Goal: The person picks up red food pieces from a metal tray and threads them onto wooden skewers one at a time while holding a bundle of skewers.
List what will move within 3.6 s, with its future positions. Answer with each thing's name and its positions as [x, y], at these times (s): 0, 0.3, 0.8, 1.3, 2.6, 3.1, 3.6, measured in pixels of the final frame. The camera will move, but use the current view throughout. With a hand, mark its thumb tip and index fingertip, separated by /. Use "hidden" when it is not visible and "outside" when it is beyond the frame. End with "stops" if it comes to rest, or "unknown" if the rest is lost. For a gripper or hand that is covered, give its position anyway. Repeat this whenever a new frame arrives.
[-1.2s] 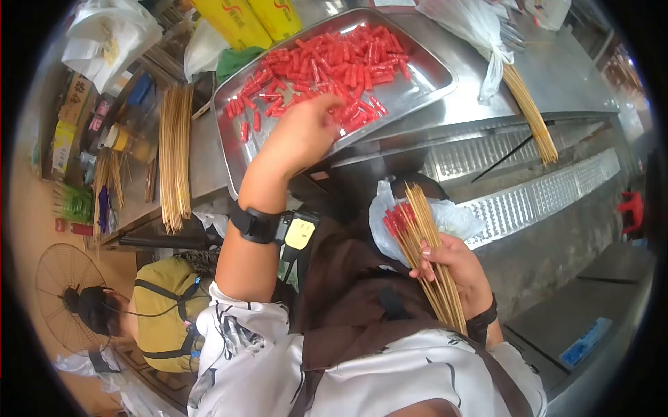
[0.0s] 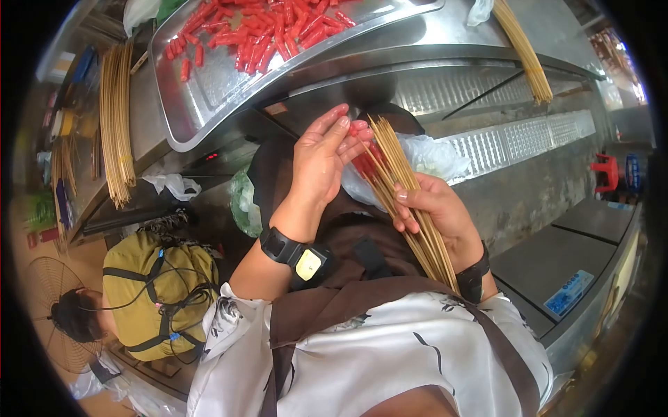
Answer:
bundle of wooden skewers: [412, 203] [412, 201] [411, 198] [412, 195] [423, 202] [426, 200] [419, 201]
small red sausage piece: [356, 128] [356, 128] [355, 132] [363, 138] [371, 141] hidden hidden
left hand: [343, 118]/[347, 110] [346, 120]/[348, 109] [348, 115]/[354, 110] [355, 123]/[362, 119] [372, 137]/[374, 135] [392, 129]/[382, 118] [376, 134]/[365, 124]
right hand: [400, 192]/[393, 190] [400, 190]/[394, 187] [399, 186]/[394, 185] [402, 186]/[396, 184] [414, 191]/[402, 182] stops

